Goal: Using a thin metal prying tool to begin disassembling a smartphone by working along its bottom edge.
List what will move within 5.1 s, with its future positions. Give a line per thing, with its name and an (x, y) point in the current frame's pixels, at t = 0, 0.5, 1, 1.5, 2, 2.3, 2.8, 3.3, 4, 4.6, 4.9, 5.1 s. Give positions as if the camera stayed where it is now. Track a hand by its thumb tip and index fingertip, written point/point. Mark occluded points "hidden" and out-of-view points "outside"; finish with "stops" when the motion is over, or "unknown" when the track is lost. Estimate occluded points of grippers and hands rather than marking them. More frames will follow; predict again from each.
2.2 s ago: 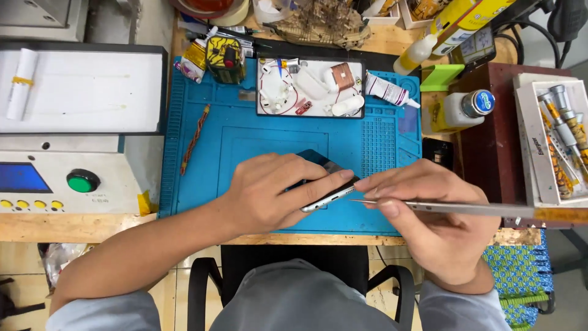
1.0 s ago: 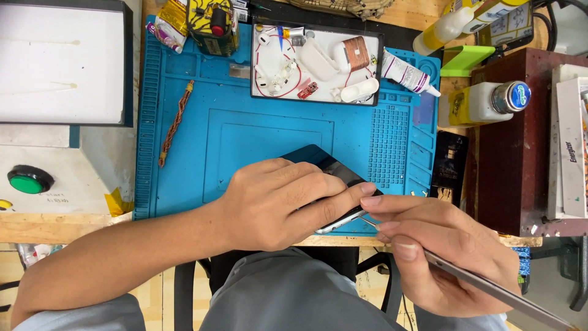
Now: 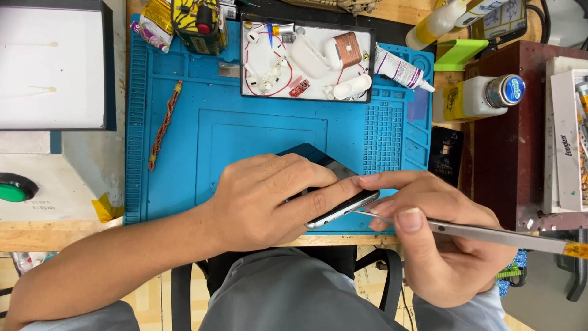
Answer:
black smartphone with silver frame: (320, 183) (317, 183) (315, 179) (325, 196) (321, 200) (332, 201) (327, 194) (319, 190) (320, 188) (320, 183) stops
thin metal prying tool with amber-taped end: (473, 232) (475, 231) (461, 227) (509, 202) (554, 185) (532, 223) (503, 271) (478, 291) (483, 240) (475, 249) (475, 245) (463, 268)
left hand: (331, 180)/(363, 182) (328, 188)/(359, 185) (335, 194)/(356, 182) (339, 196)/(364, 172) (324, 213)/(358, 167) (342, 208)/(360, 192) (339, 215)/(357, 196) (338, 210)/(358, 195) (338, 207)/(353, 193) (336, 207)/(351, 190) (336, 206)/(355, 192) (337, 206)/(357, 191)
right hand: (403, 208)/(387, 214) (394, 208)/(376, 214) (407, 204)/(389, 214) (439, 170)/(414, 190) (481, 162)/(441, 164) (452, 195)/(420, 207) (403, 231)/(386, 239) (388, 240)/(380, 232) (402, 215)/(383, 222) (395, 223)/(382, 222) (407, 216)/(388, 224) (403, 229)/(382, 232)

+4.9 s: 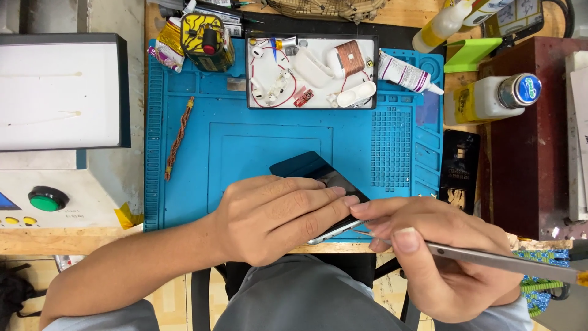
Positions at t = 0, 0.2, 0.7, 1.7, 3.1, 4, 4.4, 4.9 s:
thin metal prying tool with amber-taped end: (473, 257) (458, 281) (462, 258) (468, 253) (460, 242) (450, 239) (451, 273) (462, 269)
right hand: (403, 227)/(385, 234) (396, 240)/(378, 242) (392, 233)/(377, 233) (390, 230)/(374, 232) (417, 217)/(393, 226) (402, 222)/(384, 227) (398, 234)/(376, 235) (390, 234)/(371, 234)

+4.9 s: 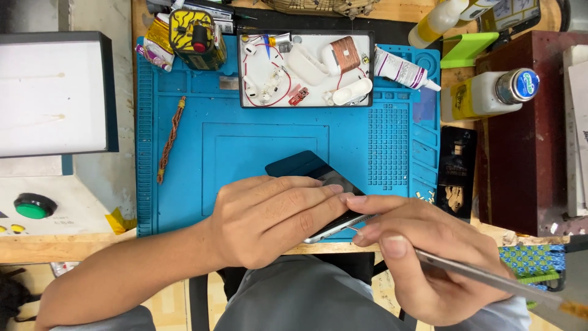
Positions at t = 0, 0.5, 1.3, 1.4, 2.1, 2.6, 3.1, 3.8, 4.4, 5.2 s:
black smartphone with silver frame: (316, 193) (338, 196) (337, 196) (335, 195) (336, 195) (331, 195) stops
thin metal prying tool with amber-taped end: (467, 271) (481, 264) (478, 273) (480, 250) (480, 261) (477, 237) (478, 269) (477, 286) (476, 288) (481, 253)
left hand: (326, 217)/(345, 199) (333, 216)/(350, 198) (337, 217)/(350, 199) (341, 216)/(348, 198) (337, 212)/(350, 199) (334, 214)/(349, 197) (330, 210)/(351, 199) (335, 219)/(353, 202) (335, 215)/(352, 200) (331, 216)/(349, 199)
right hand: (392, 236)/(373, 236) (389, 234)/(373, 230) (391, 238)/(376, 233) (390, 227)/(372, 231) (404, 237)/(382, 235) (407, 221)/(384, 227) (408, 242)/(382, 235) (394, 245)/(377, 240) (403, 252)/(366, 236) (412, 227)/(387, 232)

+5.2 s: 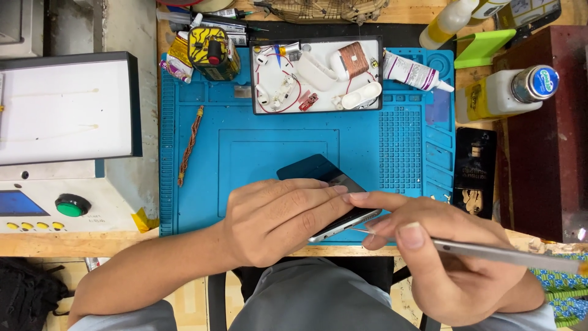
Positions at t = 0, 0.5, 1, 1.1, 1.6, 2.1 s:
thin metal prying tool with amber-taped end: (478, 252) (439, 297) (476, 224) (472, 235) (464, 257) (482, 272)
right hand: (408, 226)/(385, 231) (387, 247)/(369, 240) (414, 210)/(386, 226) (410, 217)/(385, 229) (401, 233)/(380, 235) (400, 242)/(382, 242)

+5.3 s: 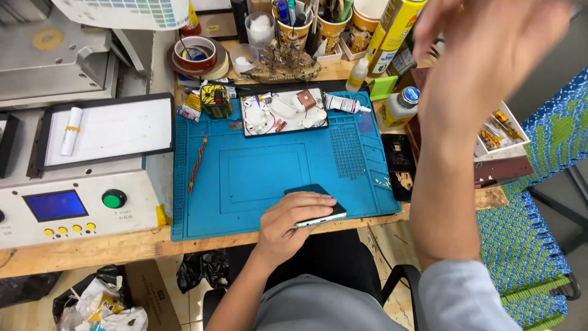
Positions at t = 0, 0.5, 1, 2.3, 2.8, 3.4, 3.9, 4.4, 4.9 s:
black smartphone with silver frame: (314, 204) (351, 295) (349, 282) (308, 221) (313, 220) (319, 220) (321, 220) (329, 227) (319, 223)
thin metal prying tool with amber-taped end: hidden (478, 317) (472, 306) (412, 242) (423, 269) (425, 252) (422, 242) (432, 249) (429, 265)
left hand: (325, 216)/(328, 211) outside outside/(379, 330) (327, 238)/(338, 229) (329, 236)/(345, 227) (330, 234)/(341, 226) (332, 234)/(341, 226) (338, 243)/(340, 236) (331, 242)/(346, 232)
right hand: outside (480, 326)/(445, 314) (470, 315)/(438, 302) (365, 234)/(359, 241) (365, 241)/(360, 242) (365, 233)/(360, 240) (363, 232)/(357, 241) (381, 243)/(371, 251) (370, 247)/(363, 249)

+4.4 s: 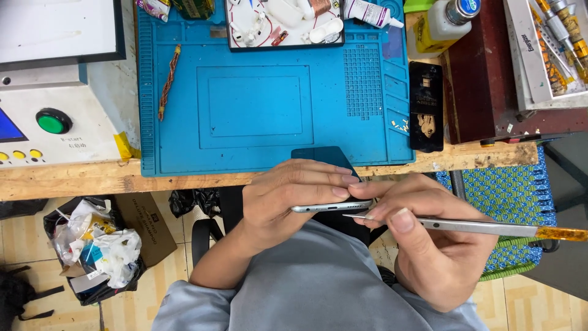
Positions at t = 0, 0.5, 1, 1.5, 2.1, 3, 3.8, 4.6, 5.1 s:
black smartphone with silver frame: (327, 179) (314, 174) (307, 168) (309, 167) (315, 171) (324, 188) (303, 174) (310, 171) (310, 174)
thin metal prying tool with amber-taped end: (469, 227) (461, 248) (457, 221) (465, 247) (471, 228) (472, 264) (455, 234) (462, 245) (466, 228)
left hand: (336, 200)/(340, 192) (327, 200)/(348, 189) (325, 188)/(345, 179) (332, 194)/(353, 182) (334, 194)/(352, 183) (330, 219)/(348, 207) (316, 196)/(343, 185) (330, 191)/(350, 178) (328, 192)/(347, 182)
right hand: (397, 210)/(379, 216) (380, 214)/(369, 213) (372, 191)/(361, 201) (373, 204)/(365, 205) (390, 197)/(375, 205) (399, 235)/(376, 239) (373, 204)/(358, 208) (370, 200)/(361, 204) (383, 193)/(367, 208)

